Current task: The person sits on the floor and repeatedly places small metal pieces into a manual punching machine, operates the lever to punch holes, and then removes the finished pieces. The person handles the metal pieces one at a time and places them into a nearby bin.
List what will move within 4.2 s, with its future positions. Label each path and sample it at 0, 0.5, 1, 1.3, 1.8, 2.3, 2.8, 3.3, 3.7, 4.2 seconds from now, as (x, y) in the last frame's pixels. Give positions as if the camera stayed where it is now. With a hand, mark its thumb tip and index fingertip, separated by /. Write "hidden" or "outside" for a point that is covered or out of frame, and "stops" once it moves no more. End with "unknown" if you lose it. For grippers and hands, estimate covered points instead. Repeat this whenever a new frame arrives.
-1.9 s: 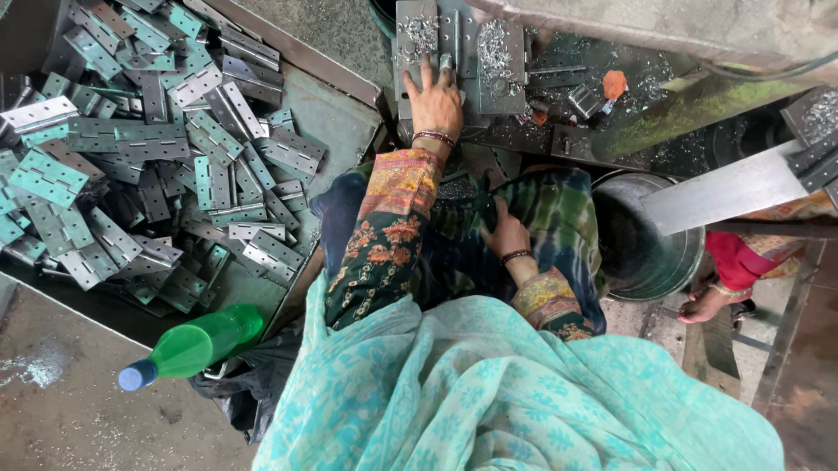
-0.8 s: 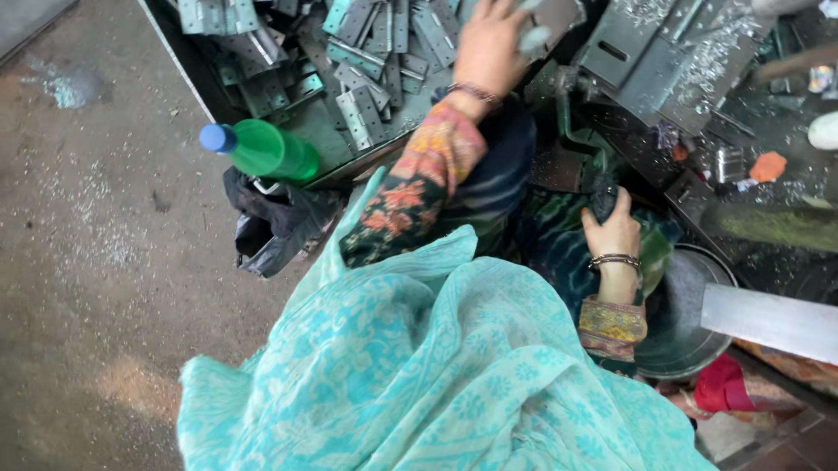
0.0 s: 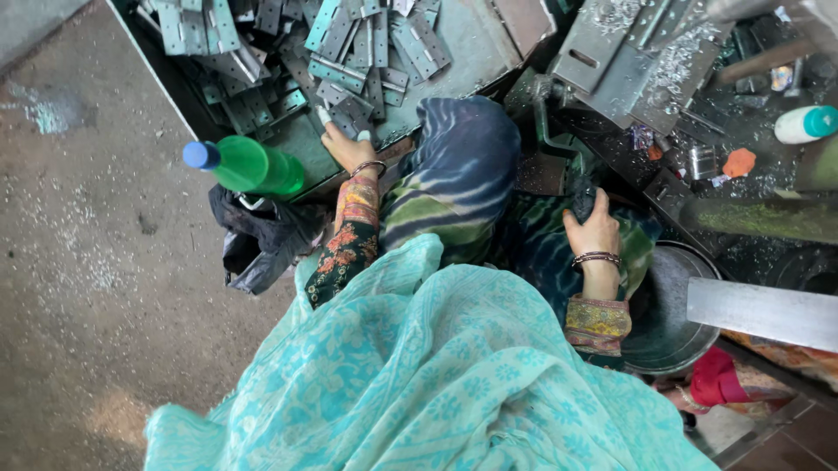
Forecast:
steel hinge with holes: (655, 24) (655, 24) (655, 24) (655, 24) (655, 24) (670, 6) outside hidden hidden hidden
steel hinge with holes: (348, 115) (347, 106) (437, 35) (616, 70) (611, 84) (622, 69) (631, 47) (643, 37) (651, 35) (654, 25)
machine lever with black handle: (583, 200) (583, 197) (582, 193) (587, 191) (581, 194) (557, 213) (573, 195) (574, 206) (560, 214) (562, 212)
left hand: (364, 133)/(325, 116) (352, 126)/(323, 104) (441, 51)/(416, 2) (580, 117)/(595, 99) (603, 101)/(614, 87) (614, 100)/(623, 86) (610, 81)/(608, 74) (614, 79)/(604, 73) (623, 82)/(621, 69) (624, 73)/(626, 55)
right hand: (566, 212)/(600, 185) (568, 209)/(601, 184) (563, 210)/(600, 184) (567, 209)/(608, 178) (563, 215)/(604, 181) (541, 224)/(579, 202) (559, 219)/(596, 190) (557, 224)/(594, 197) (541, 225)/(576, 208) (547, 224)/(584, 199)

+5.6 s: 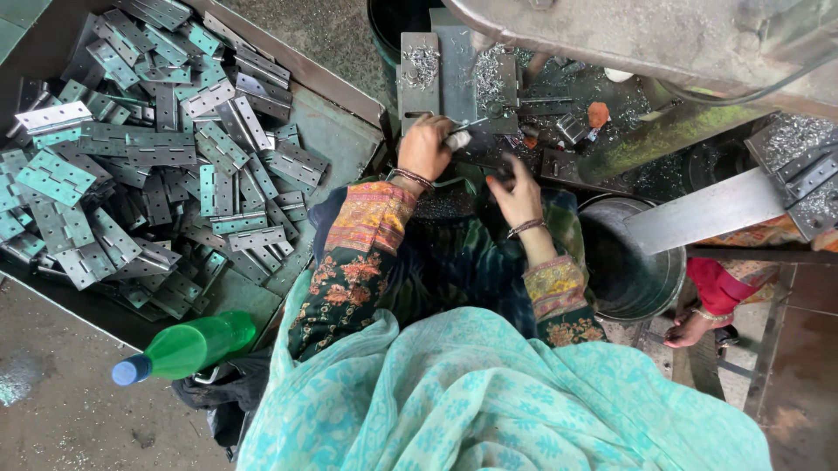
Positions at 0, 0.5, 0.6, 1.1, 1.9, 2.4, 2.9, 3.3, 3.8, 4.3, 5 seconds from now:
steel hinge with holes: (482, 132) (472, 123) (464, 124) (463, 103) (457, 84) (458, 71) (456, 64) (456, 59) (456, 53) (444, 62) (444, 62)
machine lever with black handle: (499, 179) (495, 190) (494, 192) (490, 202) (482, 227) (489, 221) (488, 219) (487, 226) (485, 226) (492, 220) (484, 213)
left hand: (453, 138)/(456, 129) (438, 121)/(435, 90) (451, 138)/(448, 109) (459, 132)/(453, 123) (459, 115)/(452, 105) (457, 104)/(451, 103) (454, 119)/(452, 103) (456, 109)/(452, 95) (455, 110)/(451, 101) (386, 121)/(374, 109) (274, 234)/(274, 221)
right hand: (490, 180)/(506, 156) (495, 155)/(499, 137) (485, 162)/(482, 137) (490, 223)/(500, 188) (475, 242)/(491, 207) (485, 238)/(499, 204) (482, 239)/(499, 205) (478, 240)/(493, 208) (478, 243)/(496, 209) (483, 235)/(499, 200) (477, 230)/(492, 195)

